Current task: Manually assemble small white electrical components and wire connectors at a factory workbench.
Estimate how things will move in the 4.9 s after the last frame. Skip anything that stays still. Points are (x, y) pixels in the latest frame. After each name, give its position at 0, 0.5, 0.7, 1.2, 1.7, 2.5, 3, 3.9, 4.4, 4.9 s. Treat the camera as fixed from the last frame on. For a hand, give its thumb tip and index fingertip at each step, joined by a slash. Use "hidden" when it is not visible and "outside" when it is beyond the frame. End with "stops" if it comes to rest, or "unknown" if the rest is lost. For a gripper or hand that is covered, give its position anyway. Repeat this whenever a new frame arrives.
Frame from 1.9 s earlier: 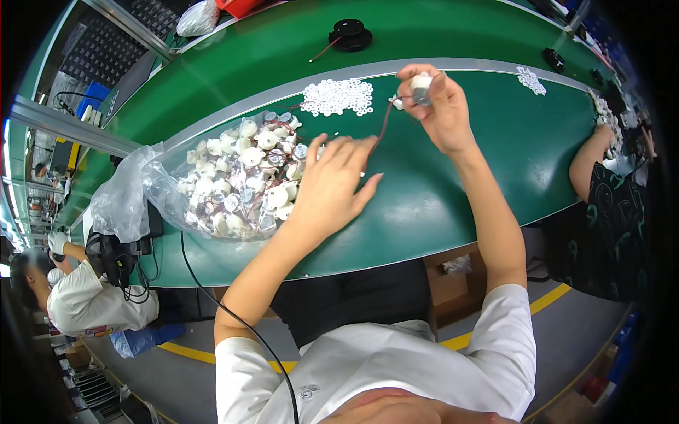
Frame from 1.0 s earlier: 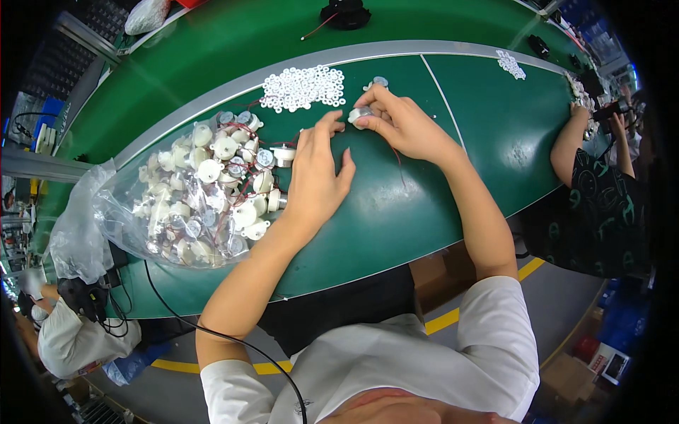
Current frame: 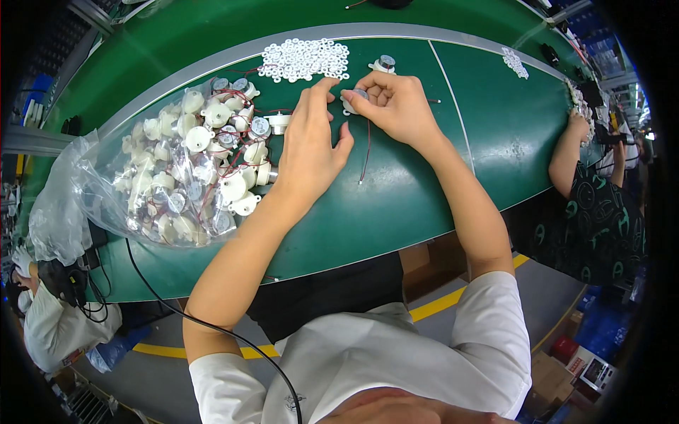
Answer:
white motor with grey cap and wires: (354, 101) (356, 99) (354, 98) (347, 101) (390, 61) (417, 50) stops
white motor with grey cap and wires: (384, 65) (384, 65) (384, 65) (384, 65) (407, 61) (433, 50) stops
white motor with grey cap and wires: (278, 123) (278, 123) (278, 123) (278, 123) (279, 112) (368, 79) (374, 90) (372, 89) (360, 81) (354, 89)
left hand: (343, 126)/(336, 79) (337, 129)/(355, 92) (333, 131)/(354, 94) (329, 134)/(350, 97) (283, 129)/(287, 104) (347, 105)/(317, 61) (349, 125)/(340, 76) (357, 120)/(345, 118) (363, 142)/(361, 135) (339, 127)/(332, 81)
right hand: (346, 97)/(357, 95) (348, 105)/(353, 91) (353, 106)/(350, 90) (352, 111)/(346, 94) (386, 70)/(392, 53) (360, 97)/(360, 69) (373, 93)/(367, 83) (384, 57)/(354, 87) (369, 73)/(355, 79) (354, 88)/(355, 82)

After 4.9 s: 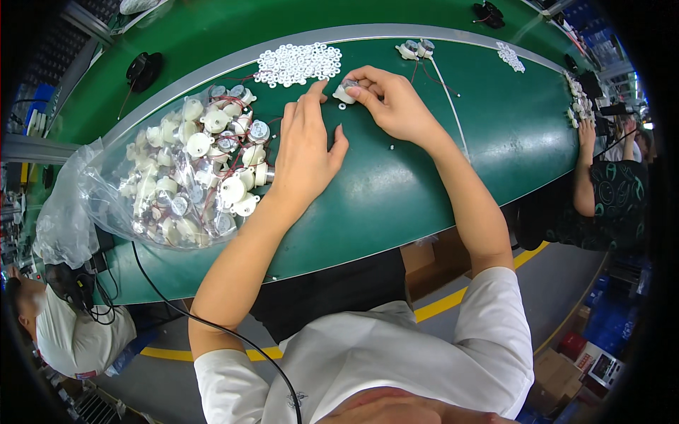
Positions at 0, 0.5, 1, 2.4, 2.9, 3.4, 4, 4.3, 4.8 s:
white motor with grey cap and wires: (347, 91) (349, 92) (348, 98) (405, 60) stops
white motor with grey cap and wires: (258, 131) (258, 131) (258, 131) hidden hidden hidden (289, 104) (353, 87) (372, 85)
small white plastic washer: hidden hidden hidden (351, 81) (350, 86) (349, 104) stops
left hand: (334, 128)/(325, 84) (346, 117)/(328, 74) (339, 120)/(344, 86) (263, 135)/(258, 106) (260, 140)/(257, 125) (264, 157)/(258, 137) (292, 124)/(281, 68) (348, 112)/(343, 69) (348, 135)/(338, 85)
right hand: (348, 90)/(349, 84) (351, 90)/(353, 85) (349, 96)/(347, 86) (379, 73)/(386, 51) (354, 87)/(359, 81) (359, 97)/(359, 87) (334, 125)/(322, 81) (363, 85)/(333, 74) (363, 73)/(364, 80)

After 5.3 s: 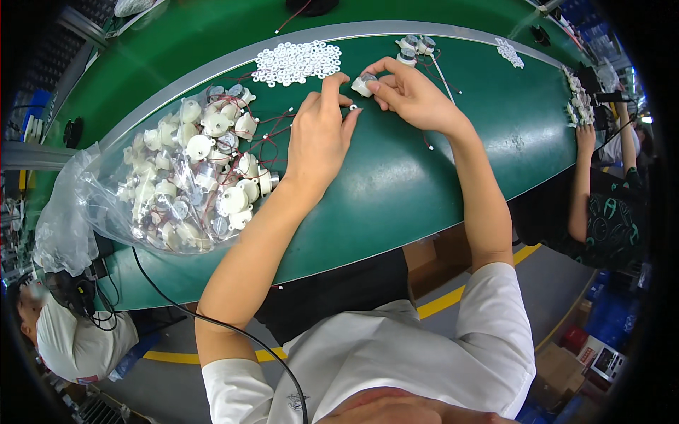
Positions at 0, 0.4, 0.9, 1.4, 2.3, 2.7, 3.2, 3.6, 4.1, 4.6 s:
white motor with grey cap and wires: (364, 85) (362, 92) (367, 93) (360, 95) (355, 97) (358, 98) (373, 79) (407, 56) (410, 56) (413, 56)
white motor with grey cap and wires: (246, 126) (246, 126) (246, 126) (246, 126) (246, 126) (246, 126) (246, 126) (251, 130) (257, 135) (360, 83)
left hand: (354, 115)/(344, 80) (354, 118)/(343, 73) (356, 115)/(351, 73) (344, 121)/(346, 81) (335, 125)/(355, 93) (339, 125)/(357, 95) (320, 124)/(330, 85) (256, 142)/(252, 112) (257, 141)/(258, 99) (345, 89)/(327, 62)
right hand: (367, 86)/(365, 81) (358, 89)/(366, 87) (366, 92)/(370, 87) (362, 97)/(358, 84) (359, 104)/(353, 91) (363, 105)/(352, 91) (375, 87)/(370, 71) (404, 62)/(402, 49) (374, 70)/(381, 48) (349, 100)/(350, 61)

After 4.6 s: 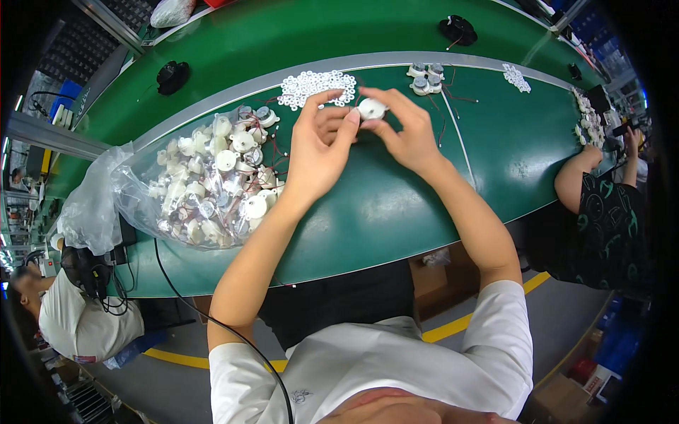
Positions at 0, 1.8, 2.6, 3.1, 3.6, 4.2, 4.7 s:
white motor with grey cap and wires: (370, 110) (369, 124) (365, 122) (365, 120) (363, 121) (397, 106) (412, 94)
left hand: (357, 115)/(343, 91) (347, 151)/(349, 114) (341, 156)/(362, 120) (329, 146)/(362, 118) (326, 141)/(361, 120) (290, 139)/(301, 112) (285, 193)/(298, 147)
right hand: (362, 125)/(363, 91) (365, 125)/(371, 119) (366, 127)/(360, 117) (366, 128)/(361, 117) (365, 128)/(364, 117) (393, 113)/(396, 99) (356, 135)/(354, 103)

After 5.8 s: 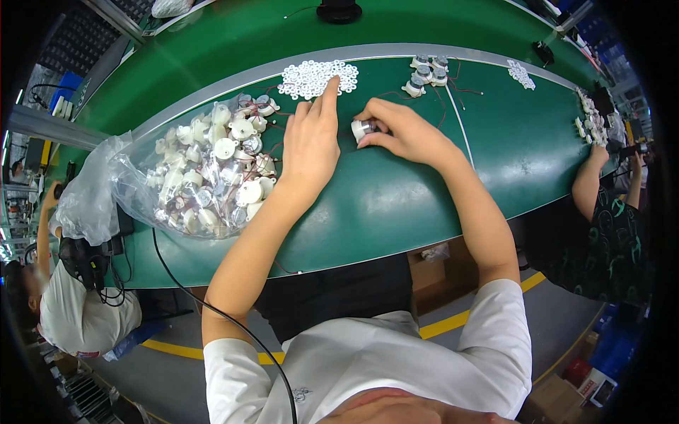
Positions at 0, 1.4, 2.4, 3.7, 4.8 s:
white motor with grey cap and wires: (363, 129) (394, 105) (377, 111) (373, 113) hidden
white motor with grey cap and wires: (257, 124) (257, 124) (257, 124) (257, 124) (287, 128)
left hand: (323, 128)/(335, 78) (374, 149)/(382, 112) (367, 134)/(370, 97) (352, 132)/(373, 110) (282, 133)/(276, 103)
right hand: (361, 148)/(360, 122) (392, 99)/(397, 97) (376, 112)/(382, 104) (375, 119)/(373, 104) (366, 113)/(376, 84)

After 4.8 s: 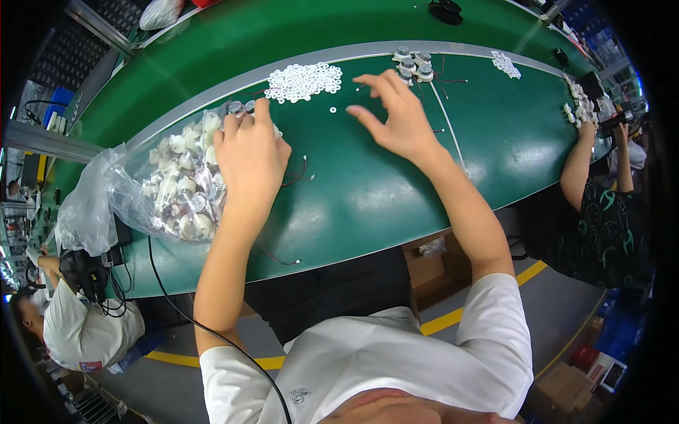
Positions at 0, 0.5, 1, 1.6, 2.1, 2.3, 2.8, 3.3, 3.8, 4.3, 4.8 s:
white motor with grey cap and wires: (275, 131) (338, 119) (366, 107) (358, 110) (345, 107) (344, 110) (342, 109) (341, 110) (389, 96) (415, 96) (415, 96)
small white plastic washer: (333, 109) (333, 109) (333, 109) (343, 120) (343, 120) hidden hidden hidden hidden hidden hidden
left hand: (271, 136)/(264, 108) (338, 118)/(318, 96) (336, 124)/(331, 86) (344, 126)/(340, 88) (342, 133)/(341, 89) (332, 137)/(343, 96) (324, 138)/(345, 104) (321, 137)/(341, 108) (264, 122)/(266, 95) (272, 121)/(258, 94) (255, 126)/(252, 99)
right hand: (352, 113)/(360, 84) (333, 134)/(330, 107) (366, 112)/(358, 100) (356, 107)/(362, 107) (344, 108)/(350, 103) (343, 108)/(348, 103) (347, 119)/(341, 100) (341, 121)/(339, 103) (386, 105)/(390, 84) (340, 132)/(336, 98) (324, 146)/(318, 116)

